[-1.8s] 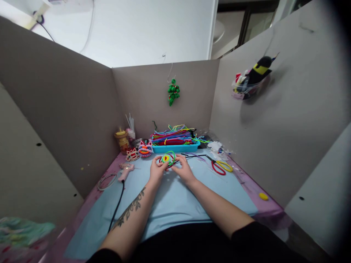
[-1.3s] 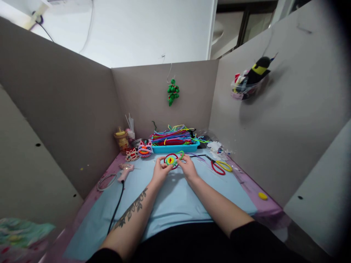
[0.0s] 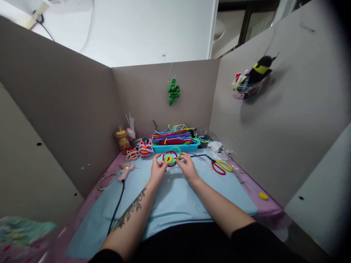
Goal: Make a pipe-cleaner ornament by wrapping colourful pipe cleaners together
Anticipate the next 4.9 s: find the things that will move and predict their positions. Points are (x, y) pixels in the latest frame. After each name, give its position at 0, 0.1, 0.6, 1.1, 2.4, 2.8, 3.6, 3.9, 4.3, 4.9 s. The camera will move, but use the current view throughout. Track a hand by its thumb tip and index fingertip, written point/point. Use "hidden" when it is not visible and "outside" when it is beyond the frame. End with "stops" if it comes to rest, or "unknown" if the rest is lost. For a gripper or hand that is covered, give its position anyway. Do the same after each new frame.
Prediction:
right hand: (177, 160)/(177, 161) (177, 160)/(178, 160) (176, 161)/(177, 164) (177, 158)/(175, 161) (182, 157)/(181, 155) (184, 157)/(181, 156) (177, 161)/(178, 160) (177, 161)/(177, 161) (174, 164)/(175, 163) (180, 161)/(177, 157)

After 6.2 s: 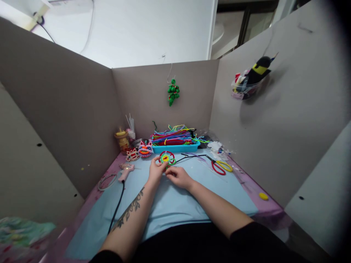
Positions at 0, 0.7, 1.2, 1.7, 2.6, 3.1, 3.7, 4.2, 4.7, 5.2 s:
green, blue and yellow coiled pipe-cleaner ornament: (165, 159) (164, 158) (168, 161) (168, 161) (171, 161) (171, 160) (171, 161) (169, 159) (170, 160) (173, 159)
left hand: (168, 161)/(161, 158) (167, 160)/(161, 158) (172, 164)/(166, 159) (172, 164)/(167, 160) (172, 165)/(166, 159) (172, 164)/(166, 159) (172, 164)/(166, 158) (171, 163)/(164, 157) (172, 163)/(164, 157) (174, 166)/(164, 156)
right hand: (168, 177)/(165, 177) (173, 164)/(173, 162) (175, 163)/(174, 161) (174, 163)/(173, 163) (174, 163)/(176, 162) (175, 162)/(176, 163) (174, 164)/(175, 161) (171, 167)/(171, 164) unknown

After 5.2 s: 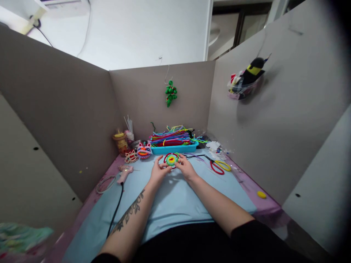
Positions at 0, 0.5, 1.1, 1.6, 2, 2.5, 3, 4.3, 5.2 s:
green, blue and yellow coiled pipe-cleaner ornament: (172, 159) (170, 160) (169, 163) (170, 166) (174, 162) (171, 164) (172, 164) (169, 161) (169, 161)

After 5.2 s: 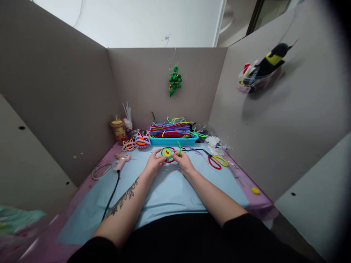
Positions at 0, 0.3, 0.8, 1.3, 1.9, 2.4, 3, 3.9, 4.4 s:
left hand: (168, 156)/(162, 150) (167, 155)/(161, 150) (167, 153)/(163, 150) (170, 157)/(164, 146) (168, 156)/(164, 148) (168, 156)/(164, 151) (169, 156)/(163, 150) (175, 152)/(168, 146) (172, 152)/(166, 145)
right hand: (172, 155)/(174, 155) (171, 156)/(173, 155) (173, 154)/(175, 157) (172, 154)/(173, 156) (178, 153)/(177, 148) (177, 152)/(176, 151) (173, 156)/(174, 156) (177, 153)/(177, 152) (177, 154)/(174, 153)

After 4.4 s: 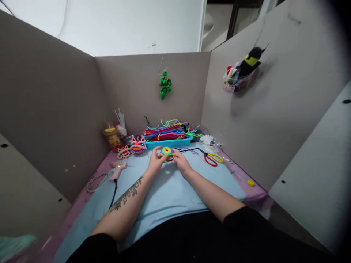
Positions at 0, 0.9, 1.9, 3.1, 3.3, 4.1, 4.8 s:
green, blue and yellow coiled pipe-cleaner ornament: (167, 152) (160, 152) (167, 155) (168, 155) (167, 155) (159, 153) (164, 153)
left hand: (169, 155)/(163, 149) (162, 154)/(156, 151) (170, 160)/(165, 151) (171, 160)/(166, 151) (169, 158)/(164, 151) (161, 154)/(154, 150) (165, 156)/(160, 150)
right hand: (174, 157)/(171, 156) (166, 165)/(166, 166) (172, 157)/(171, 159) (171, 157)/(171, 162) (170, 157)/(170, 160) (175, 153)/(177, 153) (170, 157)/(170, 155)

